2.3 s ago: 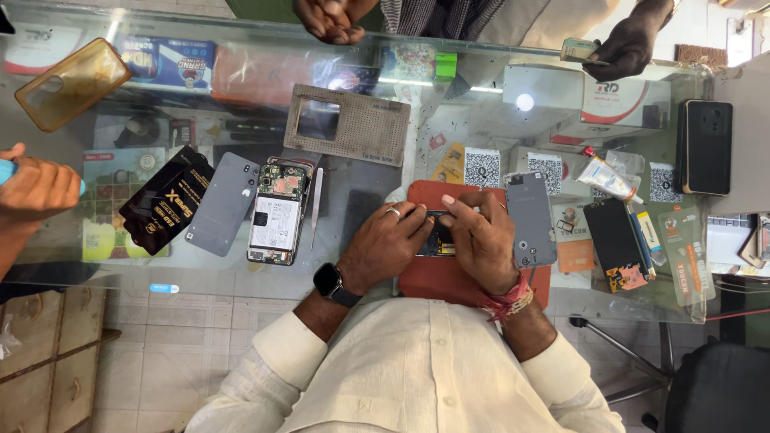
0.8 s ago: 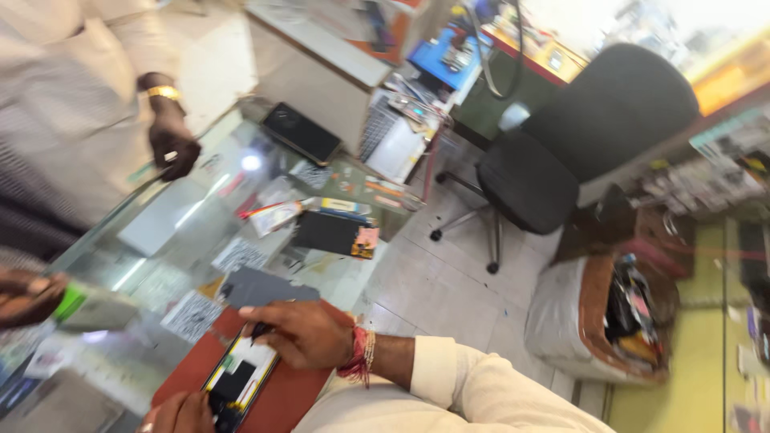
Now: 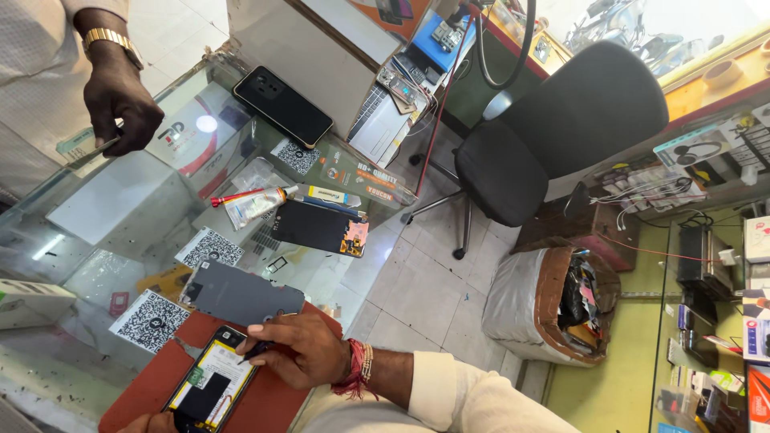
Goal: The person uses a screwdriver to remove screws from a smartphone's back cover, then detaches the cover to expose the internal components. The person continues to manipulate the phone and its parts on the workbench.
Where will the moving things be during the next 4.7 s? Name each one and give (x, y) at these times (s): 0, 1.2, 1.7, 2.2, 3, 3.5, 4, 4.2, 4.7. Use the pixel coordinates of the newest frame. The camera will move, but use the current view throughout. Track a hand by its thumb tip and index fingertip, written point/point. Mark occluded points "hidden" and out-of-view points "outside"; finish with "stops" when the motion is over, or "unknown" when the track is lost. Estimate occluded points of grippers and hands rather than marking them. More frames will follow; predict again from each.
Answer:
opened smartphone with yellow-edged battery: (214, 382) (185, 414) outside outside outside outside outside outside outside
blue and black screwdriver: (256, 349) (235, 370) outside (318, 411) outside outside outside hidden hidden
left hand: (174, 388)/(167, 391) outside outside outside outside outside outside outside outside
right hand: (256, 359)/(252, 328) (232, 379)/(223, 359) outside/(302, 412) (314, 412)/(315, 385) outside outside outside outside outside

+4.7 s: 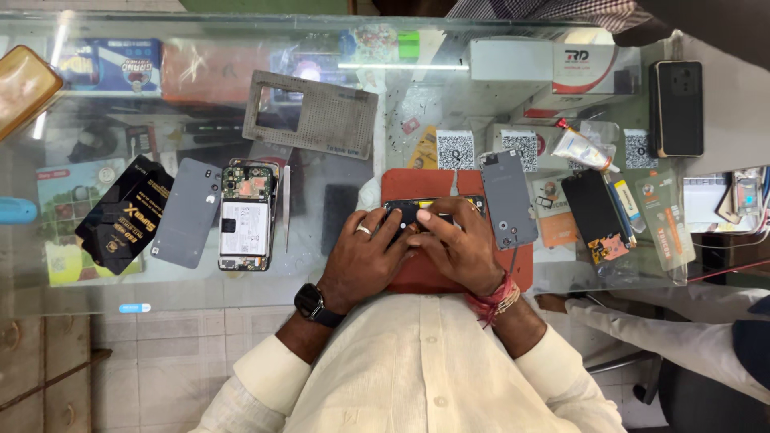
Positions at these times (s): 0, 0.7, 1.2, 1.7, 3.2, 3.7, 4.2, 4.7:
opened smartphone with yellow-edged battery: (431, 216) (455, 217) (438, 202) (447, 202) (457, 193) (487, 234) (430, 242) (331, 241)
blue and black screwdriver: hidden hidden outside outside (575, 217) (596, 282) hidden hidden
left hand: (412, 251)/(411, 225) (426, 229)/(427, 225) (410, 204)/(410, 205) (420, 201)/(418, 212) (445, 175)/(451, 169) (479, 202)/(483, 193) (333, 274)/(328, 266) (210, 293)/(206, 282)
right hand: (417, 235)/(425, 209) outside outside outside (564, 222)/(605, 199) (584, 285)/(615, 266) (439, 271)/(435, 215) (341, 271)/(347, 219)

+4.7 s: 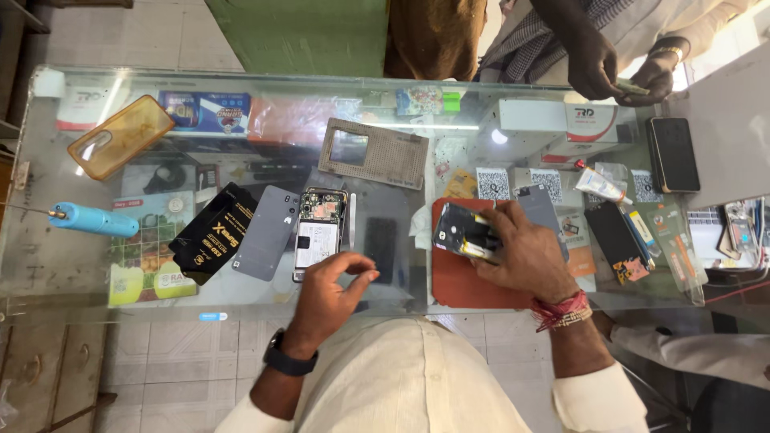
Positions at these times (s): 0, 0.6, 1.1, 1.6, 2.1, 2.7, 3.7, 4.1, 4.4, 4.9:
opened smartphone with yellow-edged battery: (469, 233) (373, 235) (340, 234) (335, 256) (454, 241) (570, 235) (541, 221) (543, 224) (542, 224) (553, 226)
blue and black screwdriver: hidden (417, 247) (353, 210) (394, 204) stops
left hand: (374, 273)/(372, 264) (356, 247)/(364, 242) (303, 245)/(295, 236) (298, 254)/(300, 243) (457, 246)/(458, 213) (585, 239)/(565, 207) (569, 230)/(546, 205) (574, 233)/(547, 207) (579, 233)/(550, 206) (572, 222)/(556, 207)
right hand: (477, 260)/(486, 213) (376, 261)/(373, 236) (368, 226)/(359, 207) (361, 276)/(364, 253) (500, 300)/(512, 269) (661, 222)/(665, 218) (564, 260)/(557, 260) (563, 262)/(557, 261) (560, 264)/(555, 263) (568, 256)/(565, 246)

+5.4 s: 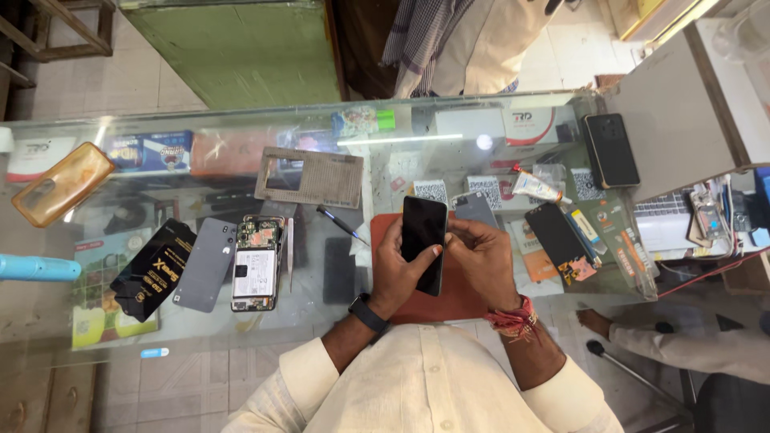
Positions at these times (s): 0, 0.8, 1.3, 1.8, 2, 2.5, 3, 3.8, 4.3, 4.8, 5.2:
opened smartphone with yellow-edged battery: (422, 242) (416, 226) (420, 245) (425, 253) (430, 247) (429, 229) (430, 247) (424, 249) (422, 256) (428, 256) (422, 253)
left hand: (438, 248)/(423, 216) (427, 230)/(410, 194) (440, 265)/(420, 211) (444, 275)/(422, 219) (446, 271)/(422, 212) (432, 250)/(421, 196) (421, 259)/(435, 215) (415, 262)/(426, 205) (415, 250)/(408, 212) (443, 277)/(416, 223) (445, 281)/(413, 215)
right hand: (447, 236)/(441, 221) (438, 244)/(434, 237) (445, 248)/(443, 231) (453, 245)/(453, 243) (462, 245)/(464, 221) (466, 240)/(458, 223) (461, 254)/(455, 236) (459, 281)/(454, 263) (462, 292)/(453, 274) (460, 292)/(459, 281) (448, 275)/(447, 256)

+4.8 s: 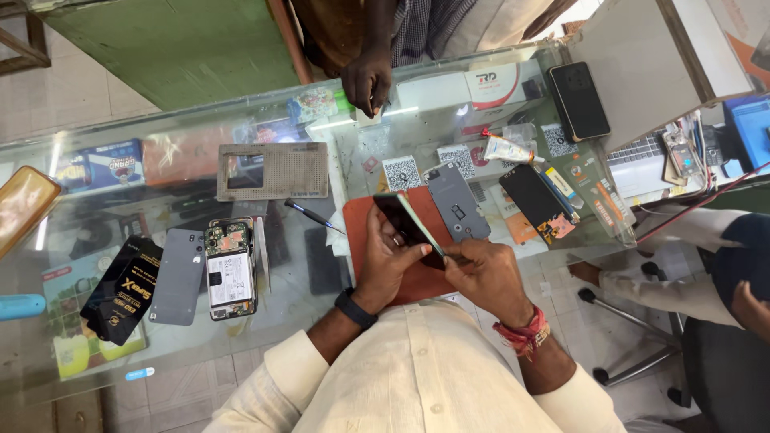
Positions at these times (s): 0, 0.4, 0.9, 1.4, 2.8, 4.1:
opened smartphone with yellow-edged battery: (410, 229) (403, 226) (378, 221) (399, 210) (409, 221) (416, 225)
left hand: (427, 247)/(394, 196) (430, 251)/(389, 189) (407, 245)/(359, 189) (428, 236)/(381, 175) (401, 238)/(397, 186) (414, 224)/(439, 207)
right hand: (446, 260)/(444, 249) (432, 244)/(428, 225) (407, 237)/(405, 215) (421, 212)/(419, 191) (447, 236)/(434, 210) (455, 245)/(457, 236)

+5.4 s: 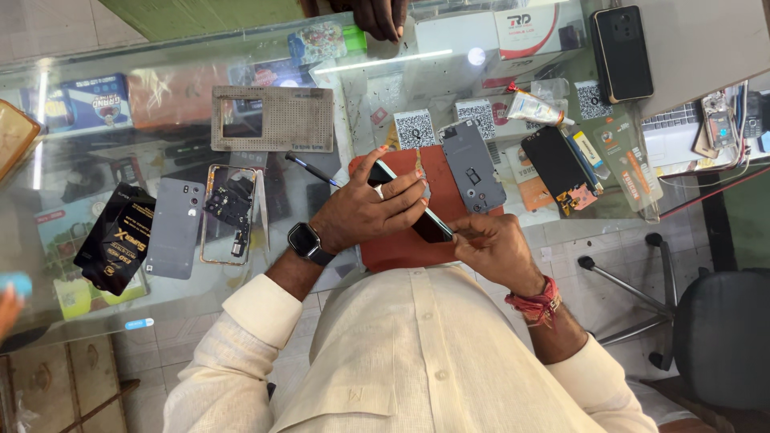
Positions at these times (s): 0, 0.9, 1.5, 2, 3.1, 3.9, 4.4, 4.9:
opened smartphone with yellow-edged battery: (409, 202) (363, 171) (385, 170) (385, 164) (385, 186) (385, 188) (388, 199) (389, 205)
left hand: (408, 209)/(425, 202) (363, 203)/(364, 132) (392, 188)/(375, 135) (395, 178)/(375, 133) (342, 171)/(400, 158) (343, 170)/(400, 143) (343, 180)/(405, 154) (348, 187)/(410, 158)
right hand: (457, 238)/(448, 227) (408, 233)/(407, 208) (423, 219)/(421, 209) (424, 208)/(422, 200) (410, 238)/(415, 226) (421, 218)/(427, 218) (420, 224)/(423, 226) (423, 229)/(425, 233)

